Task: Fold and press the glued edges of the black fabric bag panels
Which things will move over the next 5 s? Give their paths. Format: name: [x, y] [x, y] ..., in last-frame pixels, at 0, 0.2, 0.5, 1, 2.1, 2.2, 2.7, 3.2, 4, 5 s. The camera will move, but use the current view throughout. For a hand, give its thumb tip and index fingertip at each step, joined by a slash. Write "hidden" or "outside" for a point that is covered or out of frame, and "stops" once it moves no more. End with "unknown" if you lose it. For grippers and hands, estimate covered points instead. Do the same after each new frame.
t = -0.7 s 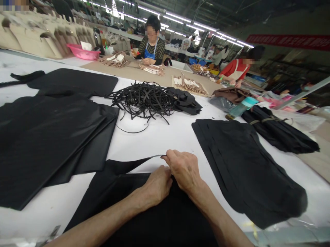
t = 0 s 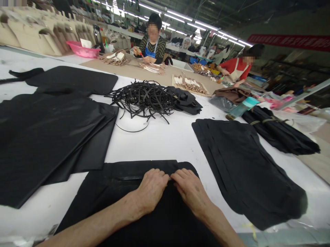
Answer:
black fabric panel with slit: [147, 209] [148, 211] [140, 213] [134, 215] [135, 220] [136, 221] [135, 220] [134, 219] [136, 217] [138, 213]
left hand: [164, 184]/[166, 186] [139, 184]/[142, 187] [122, 178]/[130, 176] [119, 172]/[133, 165] [128, 187]/[132, 192] [130, 187]/[134, 192] [128, 192]/[132, 197] [129, 188]/[135, 191] [130, 198]/[143, 188] [90, 198]/[111, 192]
right hand: [180, 182]/[171, 182] [177, 182]/[173, 185] [172, 184]/[171, 191] [177, 195]/[173, 200] [168, 185]/[175, 192] [171, 181]/[180, 191] [150, 195]/[145, 196] [153, 189]/[149, 192] [151, 197]/[144, 189] [187, 198]/[177, 187]

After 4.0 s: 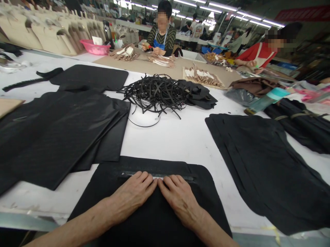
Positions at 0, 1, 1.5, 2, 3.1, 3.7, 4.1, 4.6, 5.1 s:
black fabric panel with slit: [152, 207] [154, 203] [155, 207] [155, 205] [150, 203] [152, 202] [152, 202] [154, 200] [158, 202]
left hand: [145, 189]/[157, 181] [110, 187]/[128, 182] [118, 188]/[137, 179] [111, 182]/[127, 178] [133, 173]/[135, 174] [131, 168]/[136, 169] [133, 166]/[134, 170] [132, 163]/[133, 169] [135, 172]/[146, 165]
right hand: [165, 189]/[158, 181] [201, 194]/[190, 182] [211, 194]/[197, 183] [212, 194]/[200, 183] [147, 172]/[144, 175] [155, 171]/[154, 175] [174, 169]/[172, 174] [175, 168]/[174, 173] [176, 166]/[175, 171]

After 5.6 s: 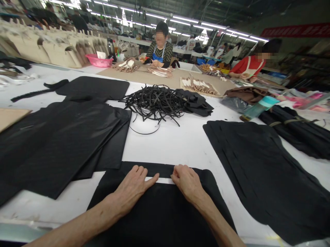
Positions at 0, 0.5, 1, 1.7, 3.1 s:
black fabric panel with slit: [157, 211] [151, 213] [150, 211] [155, 208] [156, 210]
left hand: [141, 181]/[159, 174] [112, 184]/[127, 175] [145, 190]/[157, 179] [147, 190]/[157, 179] [143, 186]/[156, 176]
right hand: [176, 174]/[176, 178] [170, 175]/[169, 180] [171, 179]/[167, 179] [186, 175]/[186, 179] [188, 176]/[191, 178]

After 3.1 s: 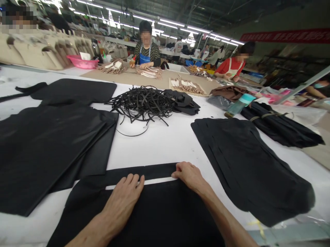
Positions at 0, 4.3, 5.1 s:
black fabric panel with slit: [143, 213] hidden [250, 163]
black fabric panel with slit: [41, 151] [24, 179] [112, 168]
left hand: [129, 190]/[144, 177] [84, 180]/[90, 173] [98, 162]/[108, 153]
right hand: [175, 174]/[179, 176] [80, 167]/[88, 164] [145, 159]/[151, 147]

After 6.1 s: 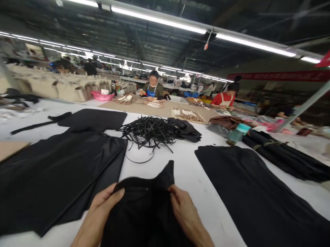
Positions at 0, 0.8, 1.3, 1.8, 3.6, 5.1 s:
black fabric panel with slit: [142, 216] [140, 195] [169, 190] [153, 214] outside outside
right hand: [171, 193]/[164, 195] [167, 183]/[168, 194] [202, 188]/[202, 197] [201, 192]/[204, 200] unknown

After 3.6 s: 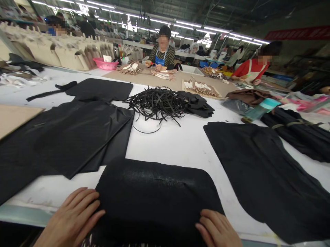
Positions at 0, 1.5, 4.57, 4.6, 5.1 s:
black fabric panel with slit: [155, 206] [154, 196] [143, 187] [143, 187] [150, 190]
left hand: [102, 216]/[105, 205] [125, 164]/[122, 160] [126, 156]/[129, 162] [126, 156]/[129, 162] [131, 171]/[132, 163]

